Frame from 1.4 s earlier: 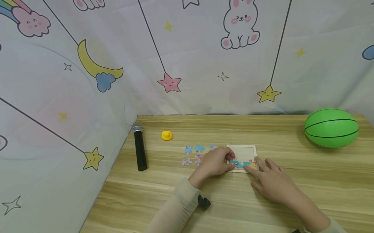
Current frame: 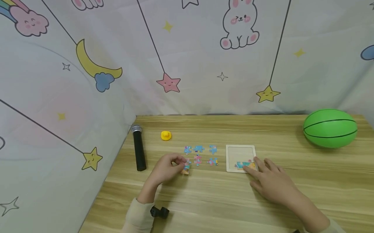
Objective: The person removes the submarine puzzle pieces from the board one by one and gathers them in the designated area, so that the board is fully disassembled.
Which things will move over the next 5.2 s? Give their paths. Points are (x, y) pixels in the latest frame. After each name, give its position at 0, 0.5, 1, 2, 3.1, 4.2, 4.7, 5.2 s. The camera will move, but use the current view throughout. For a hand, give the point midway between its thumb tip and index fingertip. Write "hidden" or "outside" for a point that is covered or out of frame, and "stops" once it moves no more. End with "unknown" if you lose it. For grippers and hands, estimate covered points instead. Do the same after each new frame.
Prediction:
teal edge puzzle piece: (241, 166) (241, 166) (241, 166) (241, 166) (242, 165) (231, 166) (209, 167) (197, 172)
left hand: (183, 163) (181, 166) (184, 162) (229, 163) (235, 165) (223, 163) (203, 163) (190, 167)

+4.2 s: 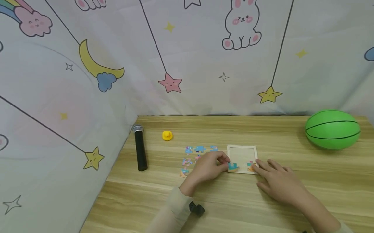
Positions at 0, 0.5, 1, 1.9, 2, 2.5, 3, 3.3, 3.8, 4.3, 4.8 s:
teal edge puzzle piece: (233, 167) (210, 168) (198, 172) (197, 173) (197, 173) (197, 173) (197, 173) (197, 173) (197, 173) (197, 173) hidden
orange-yellow corner puzzle piece: (251, 166) (251, 166) (251, 166) (251, 166) (251, 166) (251, 166) (252, 166) (252, 166) (253, 166) (244, 164) (223, 167)
left hand: (225, 164) (204, 164) (191, 167) (212, 162) (217, 162) (239, 163) (245, 167) (245, 166) (246, 164) (238, 161) (217, 164)
right hand: (249, 173) (249, 173) (249, 173) (246, 176) (246, 177) (246, 183) stops

